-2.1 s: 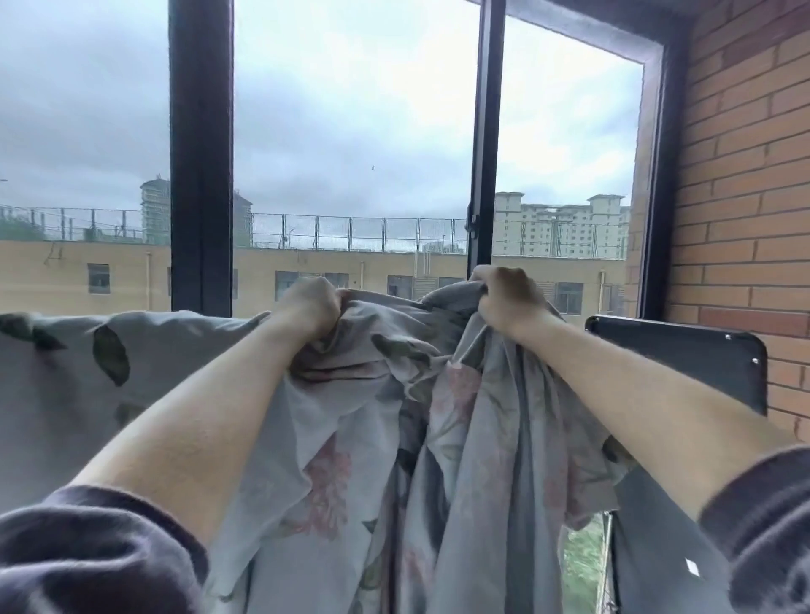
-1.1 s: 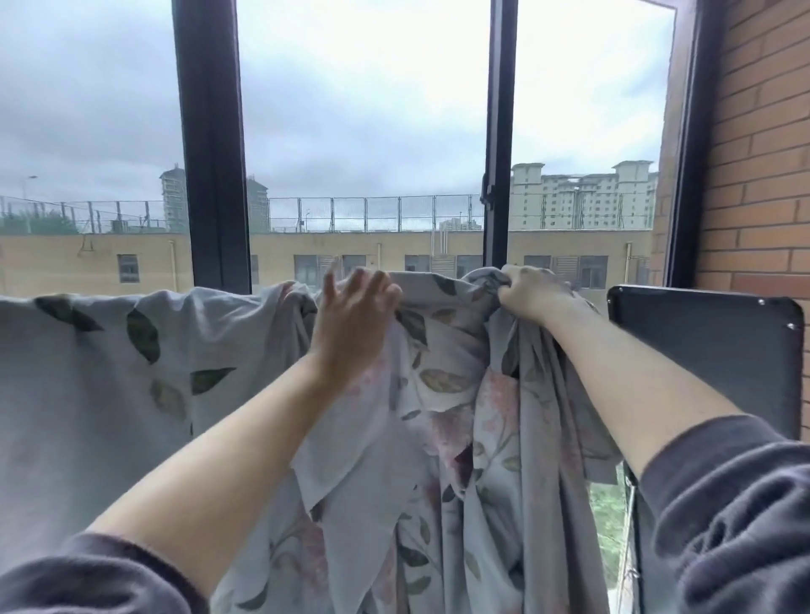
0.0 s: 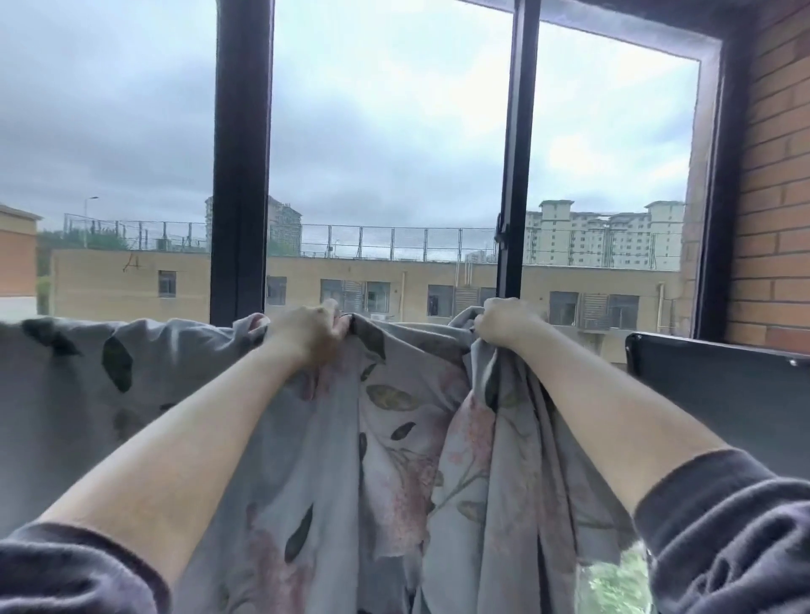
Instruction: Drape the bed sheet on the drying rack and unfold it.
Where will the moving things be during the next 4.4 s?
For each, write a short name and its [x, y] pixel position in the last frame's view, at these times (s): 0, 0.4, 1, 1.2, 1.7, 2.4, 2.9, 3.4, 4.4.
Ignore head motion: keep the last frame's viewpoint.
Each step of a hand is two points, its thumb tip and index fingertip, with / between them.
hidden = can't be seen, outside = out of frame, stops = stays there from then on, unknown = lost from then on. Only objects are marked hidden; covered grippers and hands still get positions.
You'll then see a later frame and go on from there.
floral bed sheet: [354, 456] [307, 468] [282, 488] [299, 487] [263, 508] [161, 559] [180, 559] [167, 566] [186, 531]
left hand: [345, 310]/[330, 320] [247, 299]/[239, 320] [151, 311]/[149, 326] [160, 313]/[161, 334] outside outside outside outside [100, 531]/[120, 539]
right hand: [484, 316]/[490, 312] [390, 316]/[402, 343] [338, 329]/[353, 344] [265, 347]/[284, 333] [181, 497]/[166, 445] [141, 576]/[139, 594] [55, 565]/[84, 546] [78, 534]/[83, 521] [142, 536]/[147, 550]

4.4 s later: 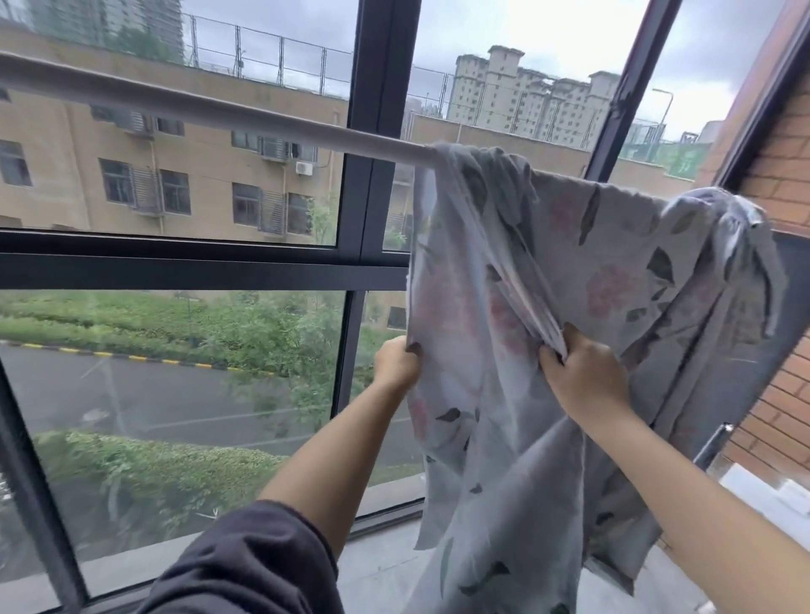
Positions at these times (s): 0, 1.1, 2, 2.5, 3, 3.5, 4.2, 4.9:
floral bed sheet: [576, 342] [566, 363] [612, 328] [618, 320] [582, 304] [508, 305] [483, 290] [363, 310]
left hand: [411, 349]/[419, 355] [383, 398]/[374, 402] [456, 161]/[459, 192] [498, 157]/[499, 184] [411, 68]/[435, 70] [252, 73]/[219, 36] [307, 93]/[285, 140] [7, 13]/outside
right hand: [549, 344]/[559, 353] [468, 342]/[481, 335] [505, 179]/[502, 187] [541, 189]/[510, 165] [532, 174]/[515, 159] [527, 163]/[532, 185] [396, 62]/[384, 94] [350, 118]/[349, 149]

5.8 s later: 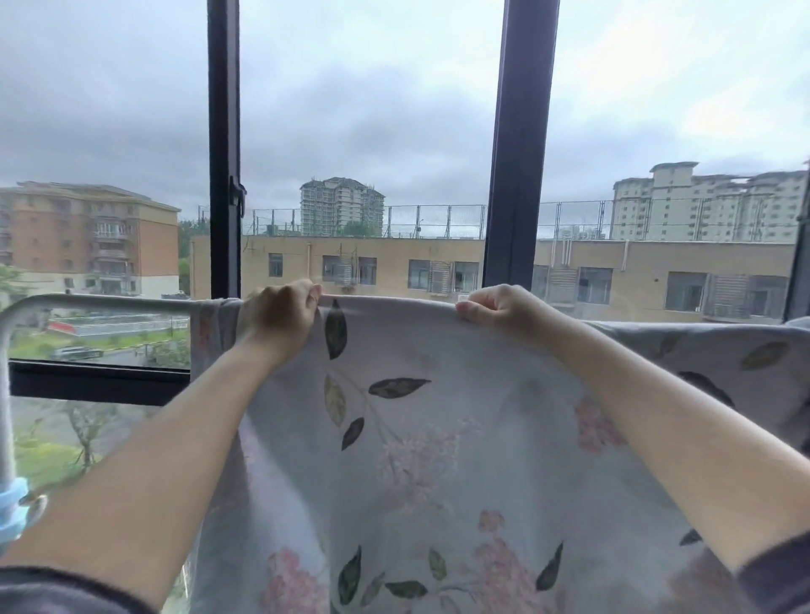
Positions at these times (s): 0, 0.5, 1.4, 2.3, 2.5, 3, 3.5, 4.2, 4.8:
floral bed sheet: [481, 456] [506, 468] [482, 448] [484, 462] [500, 463] [664, 456] [689, 453] [628, 456] [591, 444]
left hand: [315, 280]/[309, 299] [347, 291]/[339, 316] [345, 294]/[339, 321] [383, 280]/[374, 280] [497, 275]/[485, 272] [719, 323]/[678, 335] [713, 311]/[676, 334] [677, 297]/[656, 316] [594, 299]/[575, 316]
right hand: [458, 302]/[466, 329] [525, 280]/[536, 316] [457, 238]/[460, 268] [544, 289]/[553, 304] [668, 299]/[679, 292] [766, 318]/[767, 321] [780, 290]/[765, 313] [782, 296]/[782, 321] [797, 303]/[791, 315]

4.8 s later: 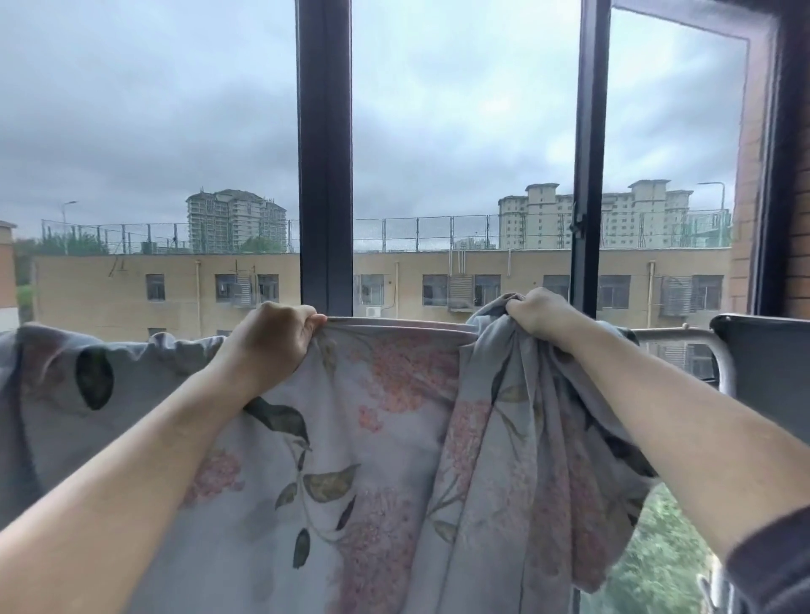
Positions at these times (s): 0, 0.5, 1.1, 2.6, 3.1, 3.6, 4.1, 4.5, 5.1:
floral bed sheet: [329, 468] [351, 470] [416, 467] [450, 472] [429, 476] [430, 474] [439, 471] [407, 457] [390, 471]
left hand: [319, 313]/[310, 331] [290, 317]/[283, 332] [503, 316]/[474, 327] [507, 317]/[498, 328] [401, 283]/[429, 298] [523, 332]/[503, 325] [502, 317]/[500, 330] [413, 288]/[412, 316] [367, 298]/[359, 320]
right hand: [513, 301]/[518, 313] [527, 302]/[529, 316] [544, 313]/[547, 329] [571, 306]/[565, 325] [561, 299]/[555, 316] [555, 303]/[551, 316] [573, 284]/[558, 301] [572, 292]/[554, 310] [578, 299]/[568, 321]

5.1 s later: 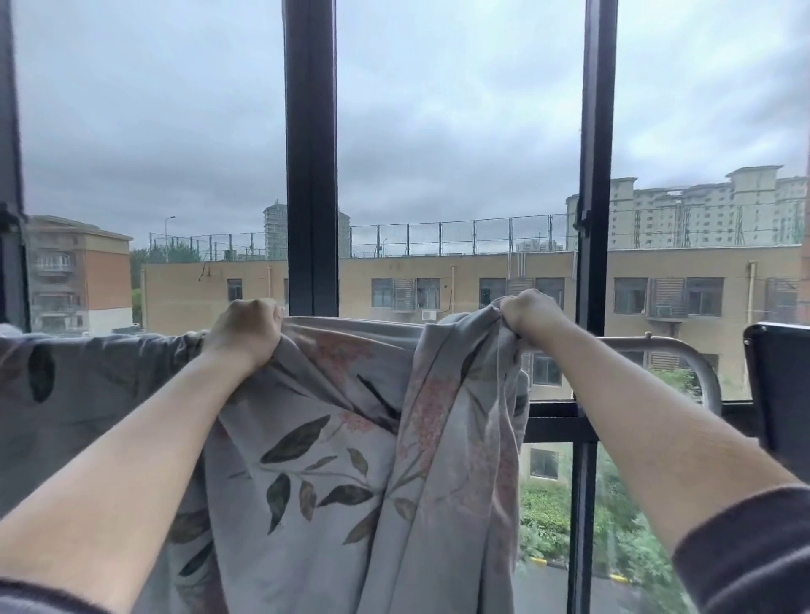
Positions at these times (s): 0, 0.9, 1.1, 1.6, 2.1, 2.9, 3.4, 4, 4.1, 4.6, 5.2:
floral bed sheet: [278, 468] [345, 449] [344, 446] [353, 453] [369, 482] [435, 469] [420, 475] [421, 464] [428, 469] [418, 466] [412, 477]
left hand: [276, 301]/[273, 321] [448, 329]/[420, 353] [439, 324]/[416, 351] [439, 323]/[422, 349] [443, 322]/[427, 350] [477, 321]/[456, 344] [463, 321]/[443, 344] [478, 335]/[457, 341] [510, 337]/[502, 338] [412, 298]/[403, 308] [376, 314]/[369, 331]
right hand: [512, 304]/[505, 328] [500, 294]/[497, 312] [532, 269]/[522, 277] [501, 328]/[519, 337] [561, 284]/[593, 292] [600, 314]/[602, 324] [606, 285]/[600, 298] [581, 307]/[594, 340] [576, 307]/[585, 331] [582, 303]/[599, 347] [485, 320]/[480, 323]

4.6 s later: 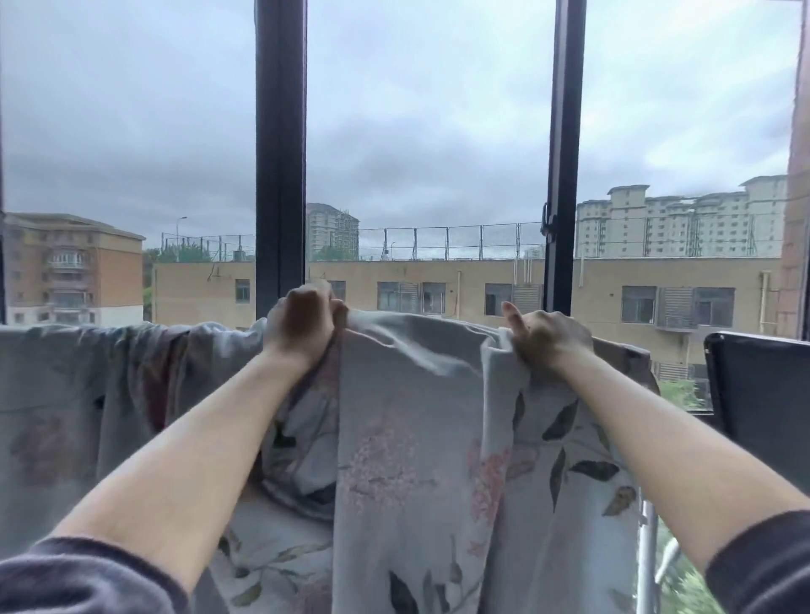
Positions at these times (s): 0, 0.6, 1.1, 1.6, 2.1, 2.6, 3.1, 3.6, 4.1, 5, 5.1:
floral bed sheet: [329, 462] [321, 473] [306, 467] [292, 468] [262, 481] [262, 548] [305, 534] [388, 538] [410, 562] [448, 550] [451, 535]
left hand: [335, 297]/[327, 306] [297, 312]/[294, 329] [294, 319]/[297, 330] [299, 313]/[294, 335] [263, 309]/[260, 312] [280, 533]/[278, 468] outside [506, 594]/[491, 571] [358, 601]/[343, 604] [631, 507]/[608, 505] [631, 503]/[614, 510]
right hand: [503, 305]/[527, 350] [403, 319]/[405, 323] [489, 276]/[484, 296] [438, 319]/[444, 345] [434, 328]/[438, 328] [399, 544]/[398, 495] outside [606, 607]/outside outside [647, 540]/[605, 531] [651, 547]/[620, 558]

